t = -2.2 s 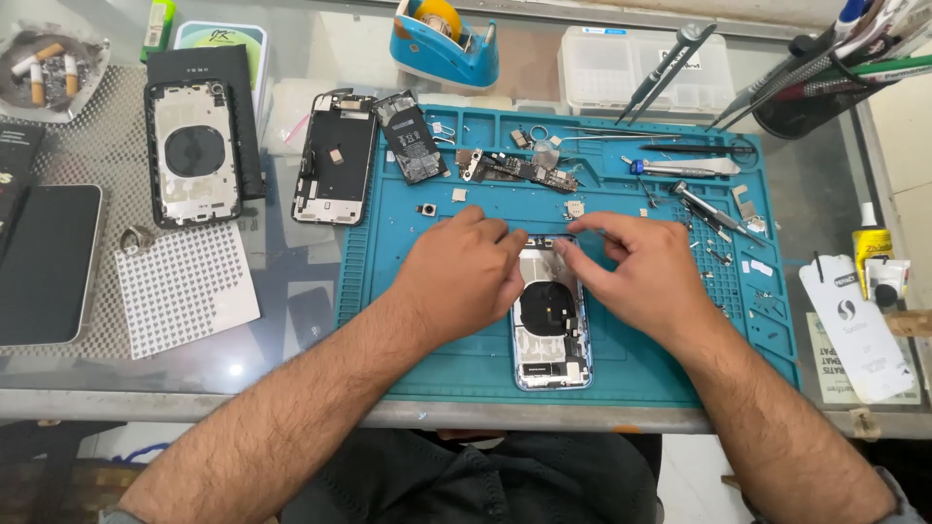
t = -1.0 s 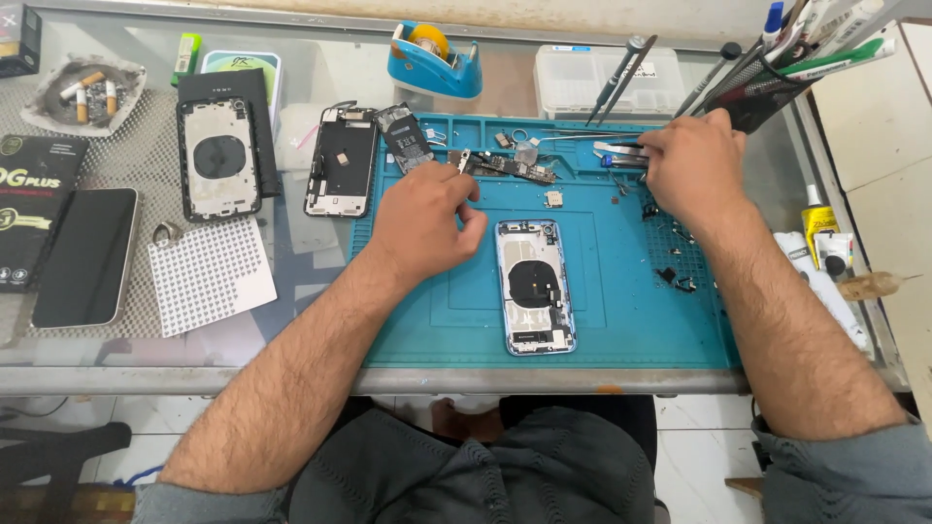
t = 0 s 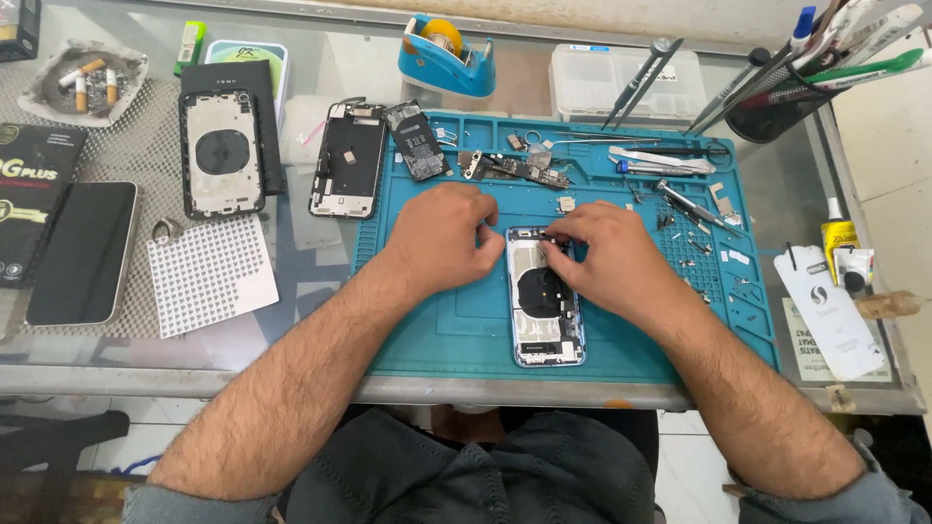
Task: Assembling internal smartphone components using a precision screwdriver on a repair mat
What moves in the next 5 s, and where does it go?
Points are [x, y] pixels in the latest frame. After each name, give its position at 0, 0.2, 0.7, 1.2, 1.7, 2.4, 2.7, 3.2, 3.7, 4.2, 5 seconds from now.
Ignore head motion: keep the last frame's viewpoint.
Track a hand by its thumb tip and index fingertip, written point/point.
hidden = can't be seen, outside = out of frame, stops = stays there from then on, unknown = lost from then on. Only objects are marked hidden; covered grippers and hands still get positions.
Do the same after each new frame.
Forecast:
blue phone housing: [545, 295] [545, 295] [545, 295] [545, 295] [545, 295] [548, 291] [542, 288] [473, 289] [521, 277] [511, 185] [509, 193]
small black flex cable: [536, 234] [536, 233] [535, 234] [537, 234] [588, 220] [631, 265] [628, 265] [578, 297] [588, 296] stops
blue-capped precision screwdriver: [657, 169] [657, 169] [657, 169] [657, 169] [657, 169] [657, 169] [657, 169] [657, 169] [657, 169] [657, 169] [631, 165]
left hand: [484, 230]/[490, 226] [484, 231]/[490, 227] [494, 239]/[507, 216] [501, 251]/[509, 219] [486, 241]/[501, 212] [614, 337]/[532, 250] [583, 332]/[519, 247] [487, 351]/[432, 268] [483, 343]/[497, 241] [503, 199]/[493, 153] [466, 124]/[566, 157]
right hand: [550, 243]/[545, 231] [551, 240]/[547, 232] [546, 238]/[548, 234] [550, 233]/[548, 231] [619, 227]/[619, 230] [653, 271]/[654, 270] [647, 270]/[648, 270] [599, 296]/[601, 292] [579, 244]/[553, 233] [593, 235]/[565, 229] [641, 168]/[627, 163]

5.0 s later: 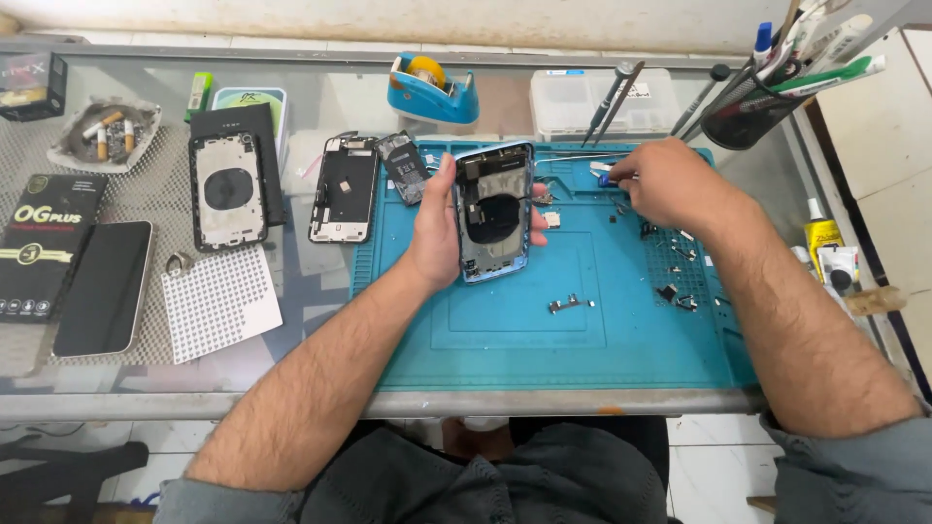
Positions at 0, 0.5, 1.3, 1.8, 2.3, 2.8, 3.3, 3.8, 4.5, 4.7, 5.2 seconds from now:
blue phone housing: [494, 213] [500, 217] [507, 222] [517, 225] [513, 223] stops
blue-capped precision screwdriver: [616, 179] [667, 145] [601, 206] [540, 243] [530, 240] [527, 241] [526, 245] [526, 243] [622, 207] [622, 219] [606, 227]
left hand: [447, 153]/[544, 177] [459, 164]/[546, 182] [467, 184]/[529, 185] [473, 181]/[536, 184] [472, 179]/[534, 182] [475, 176]/[536, 182] [485, 184]/[539, 176] [477, 176]/[545, 180] [468, 164]/[555, 181] stops
right hand: [625, 181]/[612, 177] [651, 136]/[643, 124] [575, 234]/[611, 162] [532, 254]/[543, 209] [526, 248]/[536, 203] [527, 251]/[523, 205] [529, 250]/[528, 214] [535, 252]/[529, 208] [606, 227]/[610, 197] [612, 230]/[609, 215] [601, 239]/[596, 224]

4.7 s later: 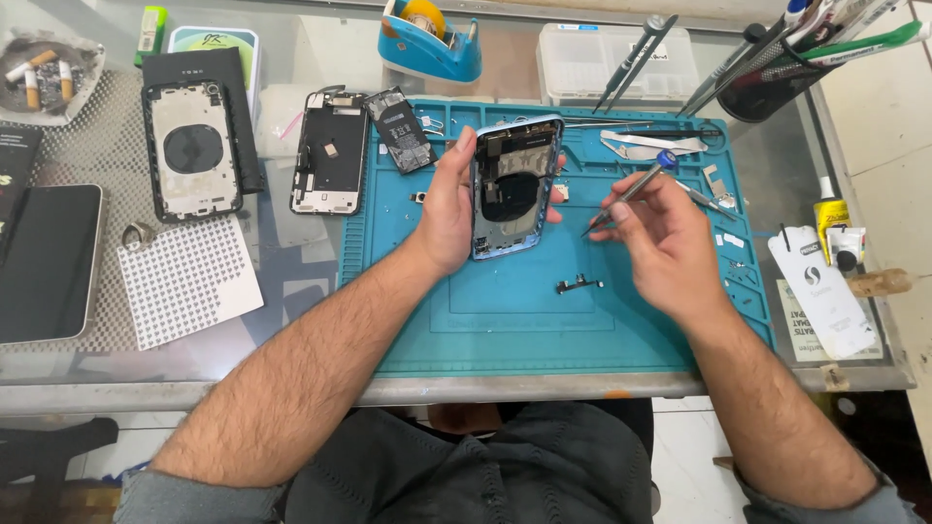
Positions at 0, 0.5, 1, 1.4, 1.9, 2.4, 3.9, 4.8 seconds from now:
blue-capped precision screwdriver: [631, 194] [615, 202] [598, 194] [530, 215] [525, 217] [517, 222] [529, 221] [535, 221]
left hand: [470, 126]/[563, 147] [474, 126]/[566, 148] [476, 131]/[555, 136] [468, 130]/[540, 161] [477, 128]/[546, 174] [475, 128]/[547, 146] [479, 145]/[523, 136] [473, 156]/[500, 129]
right hand: [618, 206]/[616, 188] [609, 216]/[602, 199] [580, 214]/[585, 172] [529, 235]/[547, 173] [523, 238]/[537, 178] [521, 242]/[524, 184] [525, 242]/[544, 180] [527, 241]/[545, 181]

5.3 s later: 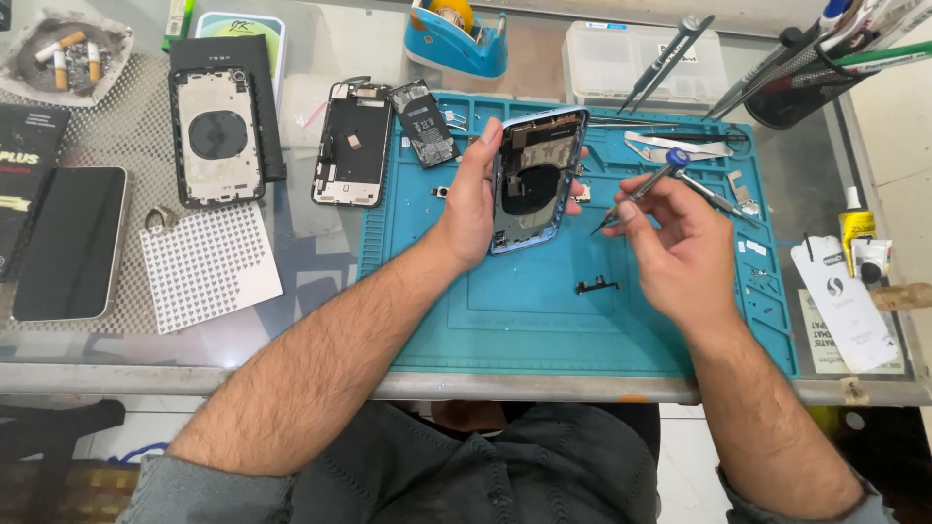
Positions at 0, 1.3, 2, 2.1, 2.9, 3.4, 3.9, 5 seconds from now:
blue phone housing: [536, 182] [504, 157] [583, 187] [572, 213] [531, 229] [535, 248] [540, 256] [539, 256]
blue-capped precision screwdriver: [642, 189] [639, 194] [729, 151] [704, 161] [663, 111] [617, 134] [600, 142] [586, 141]
left hand: [496, 115]/[585, 146] [428, 102]/[536, 91] [429, 72]/[590, 138] [485, 103]/[592, 178] [511, 139]/[583, 195] [520, 158]/[588, 203] [531, 155]/[582, 183] [534, 158]/[588, 209]
right hand: [626, 205]/[628, 183] [618, 218]/[609, 205] [680, 149]/[666, 147] [655, 154]/[645, 154] [622, 123]/[627, 92] [582, 155]/[691, 71] [567, 159]/[640, 93] [561, 160]/[613, 91]

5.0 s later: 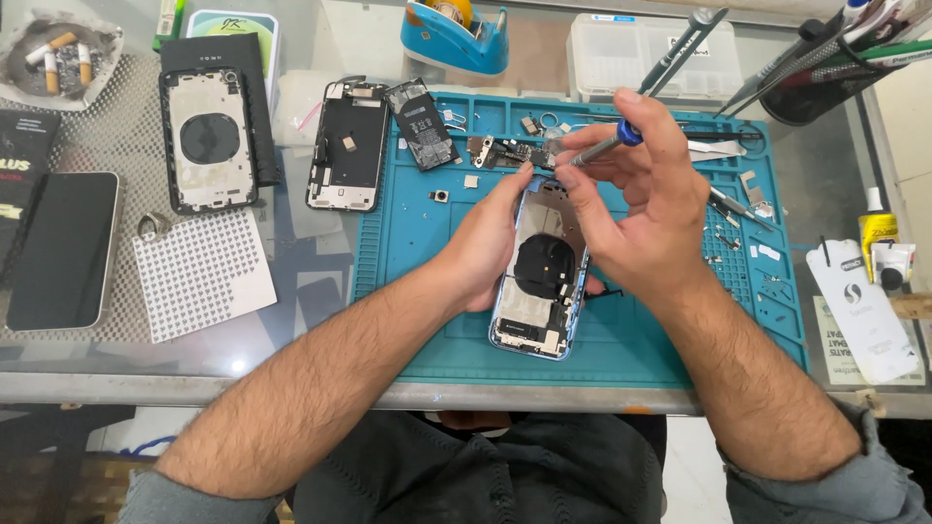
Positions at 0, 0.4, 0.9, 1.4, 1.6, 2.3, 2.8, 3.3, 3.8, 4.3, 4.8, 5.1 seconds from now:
blue phone housing: [542, 266] [542, 267] [543, 265] [534, 252] [533, 250] [515, 220] [519, 230] [526, 241] [538, 263] stops
blue-capped precision screwdriver: [591, 151] [583, 157] [602, 145] [637, 164] [626, 168] [649, 165] [636, 174] [656, 148] [588, 146] [579, 147] stops
left hand: [537, 165]/[594, 218] [530, 165]/[582, 217] [532, 163]/[589, 205] [512, 151]/[586, 170] [510, 149]/[584, 166] [503, 135]/[553, 146] [511, 141]/[545, 148] [503, 141]/[575, 191] [527, 164]/[572, 185] [530, 165]/[576, 192] [532, 167]/[578, 192] [531, 169]/[577, 200]
right hand: [564, 170]/[620, 99] [561, 169]/[601, 112] [570, 167]/[636, 95] [598, 192]/[669, 103] [591, 195]/[653, 108] [631, 179]/[632, 162] [622, 184]/[625, 173] [624, 163]/[662, 120] [560, 164]/[634, 94] [555, 164]/[613, 95] [554, 168]/[607, 94] [566, 168]/[605, 94]

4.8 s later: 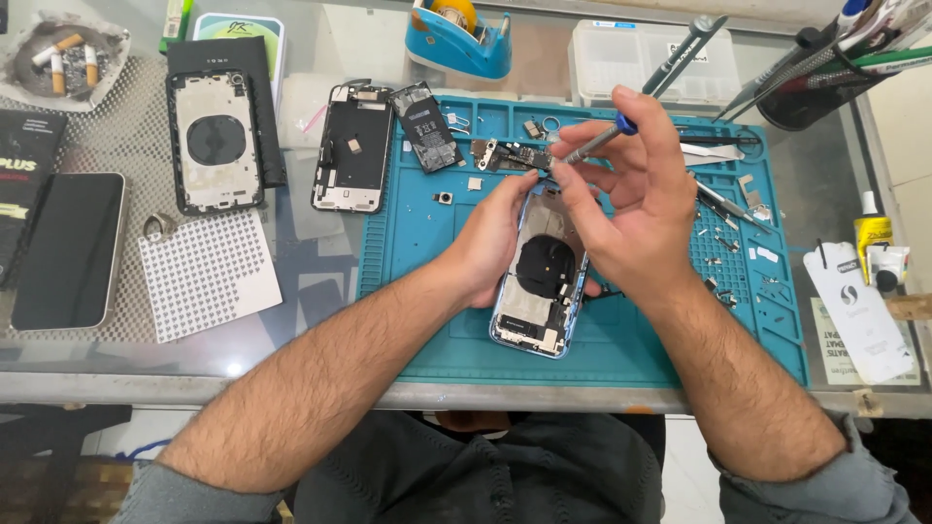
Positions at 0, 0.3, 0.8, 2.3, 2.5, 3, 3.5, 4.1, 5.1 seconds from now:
blue phone housing: [542, 268] [540, 266] [541, 264] [515, 226] [526, 250] [553, 234] [558, 173] [539, 172] [545, 191]
small black flex cable: [604, 294] [604, 294] [604, 294] [604, 294] [604, 294] [604, 294] [604, 294] hidden [579, 236]
blue-capped precision screwdriver: [587, 147] [584, 149] [592, 144] [651, 161] [685, 160] [680, 188] [660, 261] [623, 296] [660, 233]
left hand: [536, 170]/[581, 194] [536, 171]/[581, 202] [538, 171]/[586, 202] [529, 148]/[575, 181] [535, 150]/[583, 196] [504, 121]/[589, 199] [582, 196]/[564, 152] [552, 192]/[535, 141] [534, 218]/[550, 145]
right hand: [560, 170]/[613, 98] [571, 170]/[611, 98] [562, 169]/[630, 91] [632, 178]/[634, 167] [669, 173]/[661, 174] [638, 187]/[624, 199] [602, 262]/[606, 261] [615, 305]/[594, 282] [608, 228]/[610, 212]

